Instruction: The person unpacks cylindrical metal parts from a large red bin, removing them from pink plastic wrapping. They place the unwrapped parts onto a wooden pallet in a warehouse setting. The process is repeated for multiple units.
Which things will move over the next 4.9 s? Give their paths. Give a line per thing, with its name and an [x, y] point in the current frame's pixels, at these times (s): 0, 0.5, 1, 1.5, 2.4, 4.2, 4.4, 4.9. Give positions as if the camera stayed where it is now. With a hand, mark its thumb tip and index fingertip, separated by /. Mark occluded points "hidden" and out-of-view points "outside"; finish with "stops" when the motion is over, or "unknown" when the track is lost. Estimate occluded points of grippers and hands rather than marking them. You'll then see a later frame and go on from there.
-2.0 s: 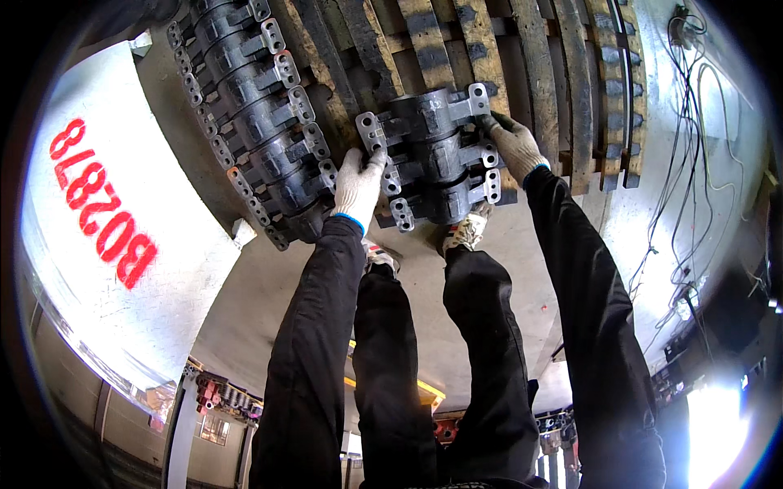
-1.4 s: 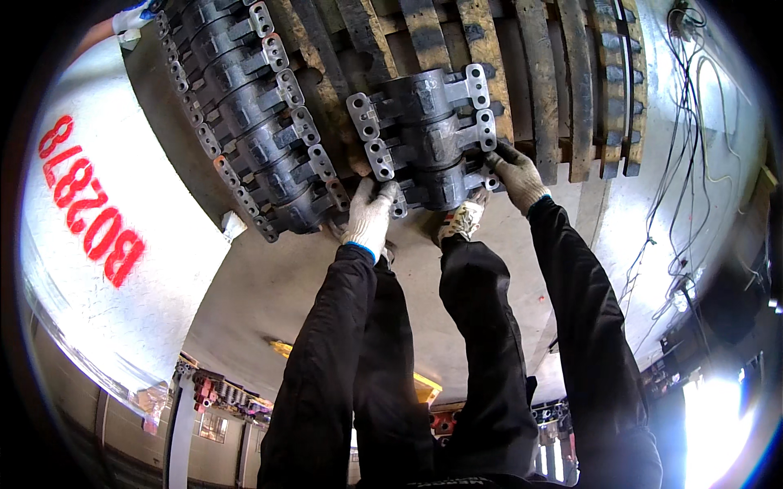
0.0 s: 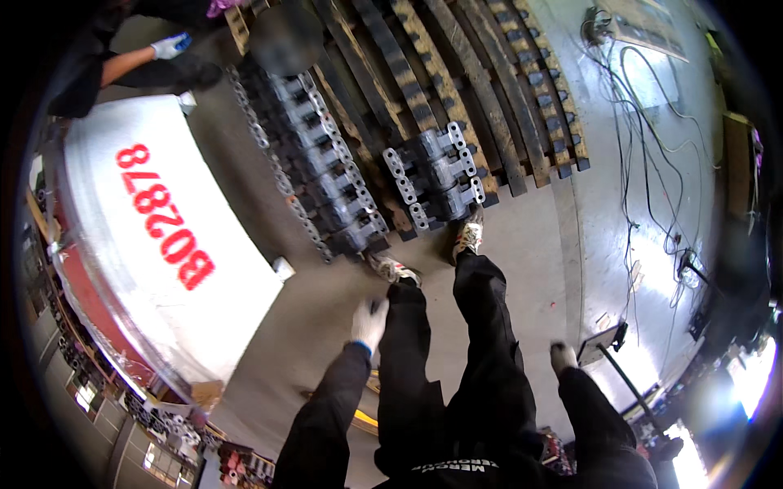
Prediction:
black cylindrical metal part with flanges: hidden hidden hidden [151, 241] [151, 241] [162, 248] [164, 256] [145, 324]
pink plastic bag: hidden hidden hidden [151, 241] [151, 241] [160, 248] [162, 256] [144, 323]
left hand: [386, 300]/[379, 301] [328, 426]/[329, 420] [344, 441]/[345, 436] [319, 441]/[316, 437] [222, 437]/[228, 444] [179, 243]/[179, 242] [180, 268]/[181, 266] [163, 360]/[164, 341]
right hand: [552, 346]/[550, 350] [526, 386]/[525, 384] [539, 320]/[534, 317] [489, 341]/[483, 340] [221, 338]/[229, 317] [220, 326]/[231, 315] [239, 328]/[250, 320] [196, 298]/[191, 280]

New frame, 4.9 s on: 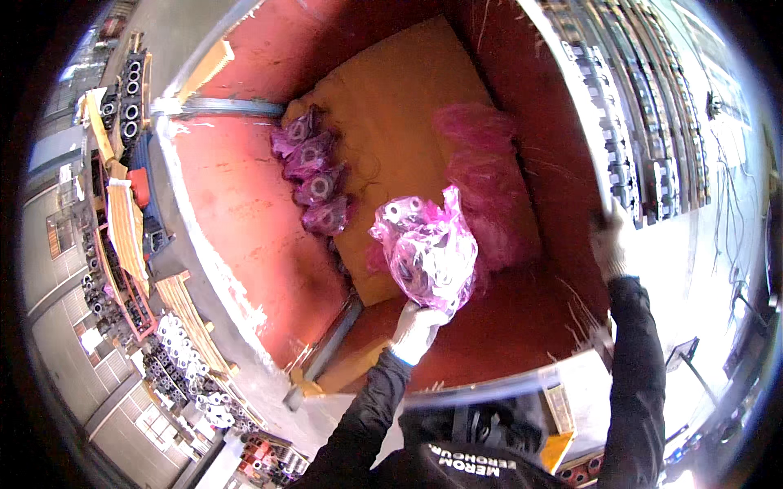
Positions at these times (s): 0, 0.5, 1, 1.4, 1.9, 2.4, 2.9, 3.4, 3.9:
black cylindrical metal part with flanges: [428, 253] [447, 362] [416, 347] [430, 375] [444, 381] [454, 354] [439, 419] [432, 388] [448, 365]
pink plastic bag: [426, 251] [479, 378] [537, 356] hidden hidden hidden hidden hidden hidden
pink plastic bag: hidden [403, 305] [414, 328] [431, 362] [444, 409] [423, 427] [409, 451] [389, 466] [420, 380]
left hand: [443, 314]/[448, 285] [465, 415]/[463, 372] [454, 387]/[458, 373] [441, 416]/[447, 403] [439, 429]/[436, 403] [432, 412]/[431, 382] [398, 429]/[374, 397] [406, 433]/[423, 416] [403, 403]/[370, 368]
right hand: [599, 220]/[612, 199] [536, 384]/[548, 367] [491, 432]/[481, 423] [587, 395]/[522, 374] [351, 390]/[364, 323] outside [549, 481]/[593, 362] [438, 407]/[447, 365] [460, 401]/[477, 362]

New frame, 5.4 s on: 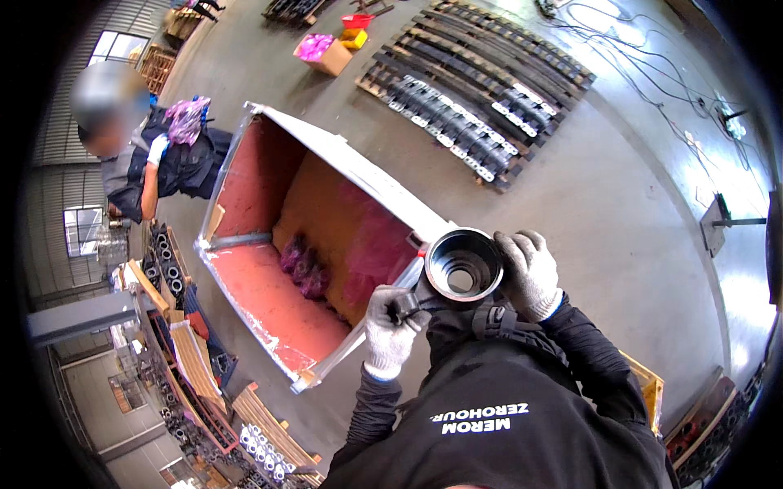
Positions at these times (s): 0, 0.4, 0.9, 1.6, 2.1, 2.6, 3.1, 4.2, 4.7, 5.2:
black cylindrical metal part with flanges: [462, 265] [525, 200] [528, 140] [531, 101] [553, 96] [574, 122] [596, 99] [545, 92] [492, 95] [497, 102]
left hand: [429, 314]/[405, 300] [495, 240]/[477, 221] [488, 127]/[482, 133] [489, 92]/[497, 110] [530, 106]/[538, 123] [548, 135]/[555, 154] [574, 98]/[579, 114] [530, 99]/[526, 106] [479, 101]/[479, 108] [484, 109]/[482, 117]
right hand: [506, 263]/[501, 233] [543, 213]/[563, 185] [573, 146]/[568, 133] [542, 81]/[543, 92] [551, 74]/[554, 72] [578, 90]/[580, 97] [591, 76]/[593, 82] [554, 78]/[553, 81] [503, 83]/[500, 85] [508, 90]/[505, 92]

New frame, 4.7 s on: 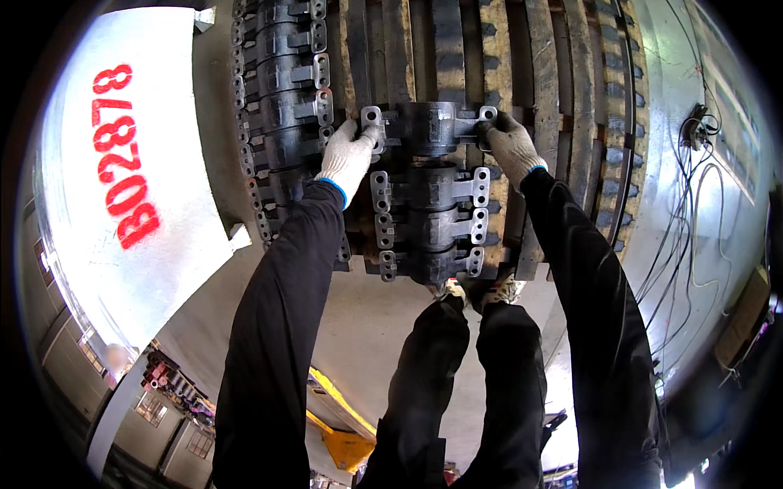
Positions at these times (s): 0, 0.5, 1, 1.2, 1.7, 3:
black cylindrical metal part with flanges: [429, 128] [428, 144] stops
left hand: [375, 127]/[373, 131] [379, 144]/[369, 148] [380, 154]/[371, 154] [378, 154]/[374, 159] [378, 159]/[374, 165] [379, 162]/[378, 167]
right hand: [484, 126]/[479, 119] [480, 142]/[477, 133] [479, 149]/[477, 146] [479, 153]/[479, 146] [478, 155]/[475, 150] [478, 166]/[474, 163]

